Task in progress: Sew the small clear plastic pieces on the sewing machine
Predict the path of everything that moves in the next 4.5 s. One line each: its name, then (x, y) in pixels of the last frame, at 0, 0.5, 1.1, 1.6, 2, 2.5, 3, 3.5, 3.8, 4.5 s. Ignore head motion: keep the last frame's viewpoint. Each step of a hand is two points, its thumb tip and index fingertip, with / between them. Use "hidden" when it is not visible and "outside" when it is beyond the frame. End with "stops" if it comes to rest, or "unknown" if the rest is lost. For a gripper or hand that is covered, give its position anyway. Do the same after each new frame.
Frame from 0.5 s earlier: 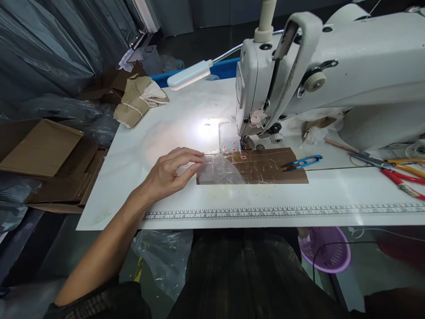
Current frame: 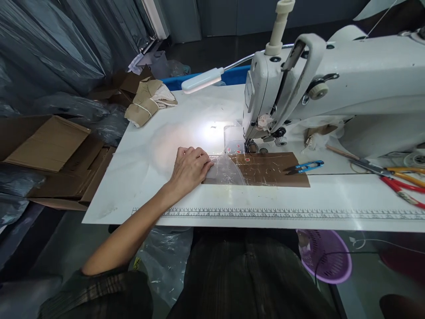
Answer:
translucent plastic piece: (222, 170) (254, 211) (229, 170) (234, 170) (232, 170) (232, 174) (239, 166) (239, 169) (240, 171) (240, 175)
left hand: (213, 163)/(210, 166) (260, 199)/(251, 201) (211, 154)/(214, 144) (232, 184)/(233, 180) (204, 201)/(208, 208) (228, 176)/(246, 164) (240, 162)/(239, 142) (243, 163)/(239, 145) (245, 167)/(241, 147) (244, 169)/(240, 148)

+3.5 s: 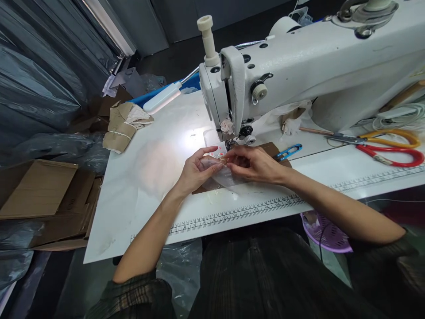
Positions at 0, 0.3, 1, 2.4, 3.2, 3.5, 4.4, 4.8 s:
translucent plastic piece: (223, 173) (224, 175) (225, 179) (222, 176) (229, 171) (227, 174) (217, 179) (221, 189)
left hand: (224, 167)/(218, 150) (227, 171)/(221, 151) (226, 172)/(220, 152) (222, 169)/(218, 153) (232, 175)/(232, 175) (226, 187)/(228, 190) (209, 184)/(210, 186) (232, 229)/(230, 214)
right hand: (229, 168)/(225, 160) (227, 169)/(225, 169) (229, 172)/(228, 173) (235, 169)/(237, 170) (229, 173)/(235, 173) (236, 182)/(244, 181) (220, 188)/(225, 195) (244, 158)/(247, 169)

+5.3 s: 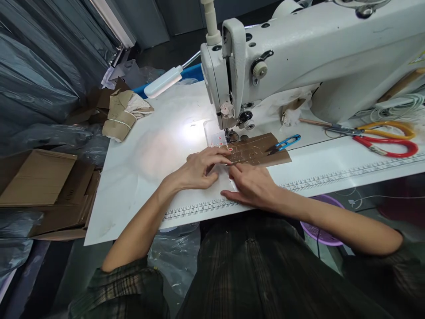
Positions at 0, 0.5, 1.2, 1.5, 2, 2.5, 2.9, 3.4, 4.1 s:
translucent plastic piece: (224, 175) (223, 176) (220, 168) (224, 169) (217, 155) (208, 158) (219, 159) stops
left hand: (216, 173)/(231, 168) (225, 178)/(214, 174) (222, 166)/(221, 145) (224, 166)/(224, 147) (215, 139)/(216, 131) (237, 162)/(232, 164) (233, 185)/(232, 185) (231, 191)/(231, 185) (228, 184)/(228, 187)
right hand: (225, 188)/(233, 180) (230, 189)/(227, 170) (222, 165)/(225, 166) (225, 166)/(226, 166) (256, 156)/(252, 157) (259, 146)/(254, 153) (296, 180)/(297, 187) (240, 155)/(226, 154) (240, 153)/(227, 151)

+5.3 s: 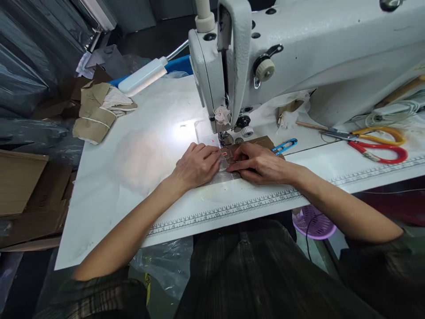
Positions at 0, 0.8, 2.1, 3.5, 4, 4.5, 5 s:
translucent plastic piece: (220, 167) (215, 164) (216, 165) (218, 162) (218, 159) stops
left hand: (219, 162)/(221, 158) (218, 156)/(220, 144) (219, 157)/(222, 145) (221, 155)/(221, 147) (213, 146)/(212, 141) (221, 171)/(220, 172) (221, 170)/(221, 168)
right hand: (241, 171)/(227, 173) (235, 164)/(222, 158) (234, 163)/(222, 158) (233, 160)/(224, 150) (242, 151)/(233, 145) (236, 157)/(229, 157) (230, 163)/(228, 161)

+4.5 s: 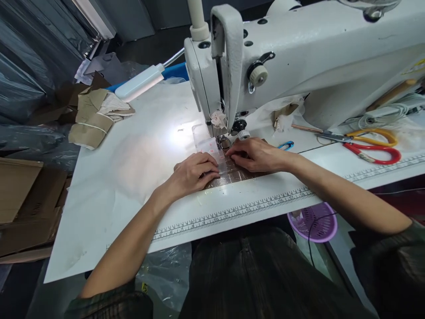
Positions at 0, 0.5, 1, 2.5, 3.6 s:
translucent plastic piece: (218, 159) (217, 160) (218, 159) (213, 155) (207, 155)
left hand: (219, 175)/(219, 175) (219, 173)/(219, 172) (219, 174)/(220, 177) (219, 176)/(220, 161) (221, 169)/(216, 148)
right hand: (234, 161)/(227, 161) (228, 166)/(226, 165) (232, 161)/(222, 156) (228, 163)/(221, 157) (234, 144)/(231, 147)

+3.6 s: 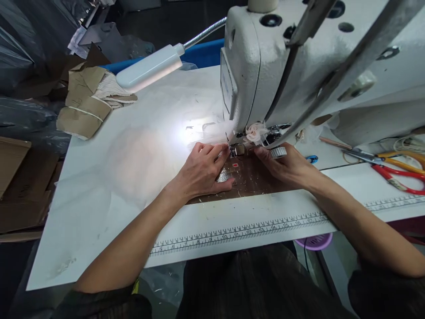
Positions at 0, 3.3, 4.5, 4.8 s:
translucent plastic piece: (219, 161) (224, 187) (226, 194) (226, 186)
left hand: (234, 179)/(230, 153) (229, 181)/(227, 176) (215, 172)/(210, 145) (209, 171)/(212, 156)

